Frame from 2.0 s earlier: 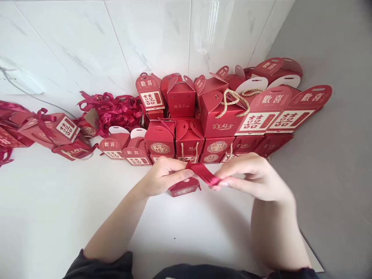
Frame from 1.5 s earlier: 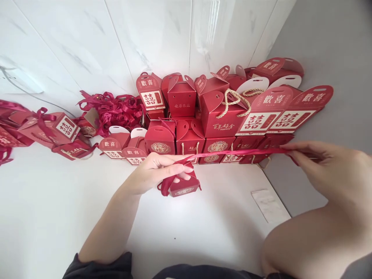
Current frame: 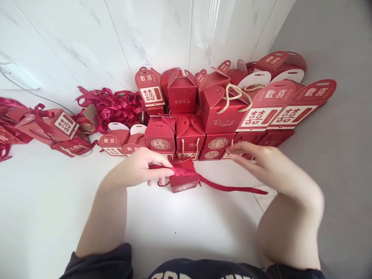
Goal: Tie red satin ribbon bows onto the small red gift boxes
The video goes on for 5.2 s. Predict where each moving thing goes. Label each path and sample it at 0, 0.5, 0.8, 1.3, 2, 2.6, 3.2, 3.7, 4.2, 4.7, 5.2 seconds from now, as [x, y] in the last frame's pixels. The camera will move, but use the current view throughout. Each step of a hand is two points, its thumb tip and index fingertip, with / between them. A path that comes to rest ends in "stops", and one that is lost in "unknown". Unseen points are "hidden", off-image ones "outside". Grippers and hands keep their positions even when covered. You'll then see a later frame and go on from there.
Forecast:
red satin ribbon: [201, 178] [197, 181] [206, 191] [209, 187] [206, 187] [197, 181] [202, 187] stops
left hand: [174, 173]/[171, 179] [182, 174]/[178, 181] [182, 177]/[178, 173] [190, 182]/[187, 181] [187, 176]/[187, 182] [172, 166]/[169, 164] [167, 167]/[171, 168] [165, 166]/[170, 168] [171, 170]/[172, 169] [170, 169]/[170, 173] [160, 166]/[159, 171]
right hand: [231, 156]/[228, 153] [201, 181]/[195, 176] [194, 177]/[203, 186] [197, 176]/[203, 188] [192, 174]/[199, 183] [183, 169]/[181, 173] [178, 169]/[178, 177] [177, 170]/[177, 177] [180, 164]/[179, 173] [177, 169]/[178, 177] [179, 170]/[178, 177]

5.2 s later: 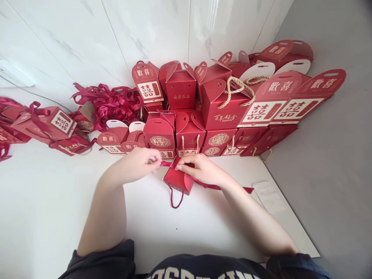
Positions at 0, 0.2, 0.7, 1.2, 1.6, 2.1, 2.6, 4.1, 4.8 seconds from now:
red satin ribbon: [201, 184] [199, 181] [194, 174] [191, 174] [183, 179] [208, 172] [210, 149] [208, 161] [210, 158]
small red gift box with cord handle: [179, 177] [179, 176] [180, 176] [180, 179] [191, 186] [196, 194] [200, 202] [196, 187] [199, 186]
right hand: [179, 168]/[178, 175] [184, 171]/[181, 176] [201, 171]/[205, 178] [194, 177]/[205, 179] [203, 159]/[217, 166] [218, 141]/[226, 128] [222, 136]/[238, 98] [216, 144]/[220, 149] [218, 137]/[222, 141]

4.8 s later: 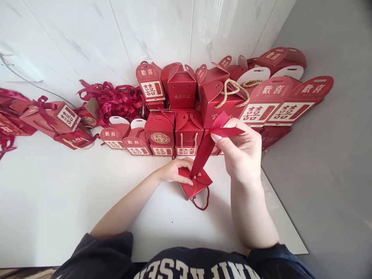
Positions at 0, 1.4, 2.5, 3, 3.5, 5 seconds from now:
red satin ribbon: [203, 151] [199, 175] [206, 173] [190, 175] [197, 174] [189, 186]
small red gift box with cord handle: [195, 181] [196, 183] [195, 182] [195, 177] [195, 179] [189, 198]
left hand: [193, 187]/[198, 177] [197, 185]/[193, 185] [197, 182]/[194, 181] [198, 173]/[185, 180] [197, 182]/[189, 183] [188, 196]/[186, 194]
right hand: [211, 132]/[214, 136] [204, 180]/[200, 177] [218, 172]/[218, 172] [183, 196]/[172, 197] [162, 194]/[160, 198] [198, 184]/[196, 186]

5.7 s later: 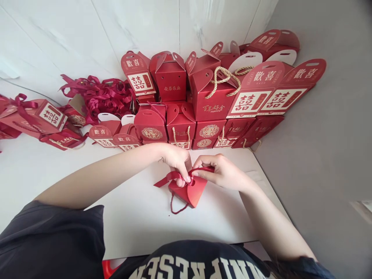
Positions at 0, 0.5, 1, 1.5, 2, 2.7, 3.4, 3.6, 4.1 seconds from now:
red satin ribbon: [187, 177] [193, 171] [184, 179] [186, 182] [188, 180] [188, 191] [184, 189] [183, 190] [185, 192]
small red gift box with cord handle: [188, 188] [191, 183] [191, 182] [186, 183] [186, 182] [186, 176] stops
left hand: [194, 186]/[188, 185] [200, 178]/[194, 179] [196, 176]/[196, 178] [188, 182]/[187, 183] [189, 185]/[189, 181] [181, 175]/[184, 174] [183, 172]/[183, 174] [182, 173]/[182, 176] [179, 172]/[181, 176]
right hand: [195, 174]/[196, 176] [203, 166]/[207, 171] [205, 173]/[204, 178] [198, 186]/[193, 188] [198, 194]/[192, 193] [193, 171]/[186, 172] [191, 171]/[186, 170] [191, 173]/[188, 174] [187, 169]/[184, 172]

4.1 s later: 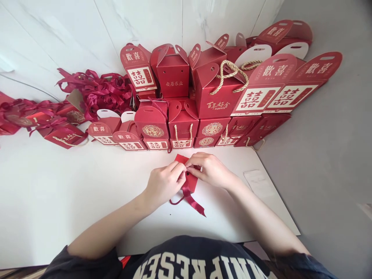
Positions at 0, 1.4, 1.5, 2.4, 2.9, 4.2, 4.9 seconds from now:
red satin ribbon: [187, 191] [184, 182] [185, 177] [192, 169] [188, 171] [183, 175] [185, 174]
left hand: [180, 171]/[182, 175] [180, 172]/[182, 175] [180, 172]/[183, 175] [181, 172]/[183, 175] [184, 173]/[184, 171] [175, 179]/[167, 181] [177, 179]/[178, 183]
right hand: [189, 168]/[186, 171] [194, 164]/[189, 162] [193, 166]/[187, 160] [212, 156]/[205, 156] [191, 168]/[192, 163] [195, 172]/[200, 174] [191, 166]/[193, 171]

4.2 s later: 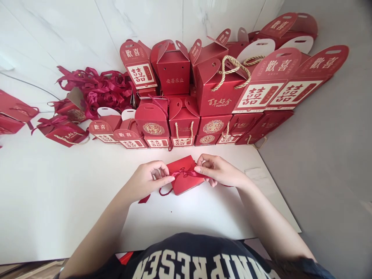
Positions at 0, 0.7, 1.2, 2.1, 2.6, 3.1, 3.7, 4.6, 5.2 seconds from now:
red satin ribbon: [184, 173] [185, 172] [183, 172] [183, 173] [184, 174] [187, 173] [187, 165] [178, 167] [181, 165]
left hand: [175, 176]/[168, 178] [178, 177]/[179, 181] [178, 170]/[175, 178] [176, 174]/[166, 184] [168, 185]/[169, 190] [177, 195]/[177, 198] [184, 168]/[186, 169] [185, 174]/[184, 173] [185, 170]/[182, 171]
right hand: [196, 169]/[201, 172] [192, 163]/[194, 169] [187, 168]/[191, 173] [193, 166]/[200, 171] [194, 165]/[200, 169] [193, 165]/[201, 169] [195, 162]/[201, 169] [186, 168]/[176, 168] [185, 164]/[185, 165]

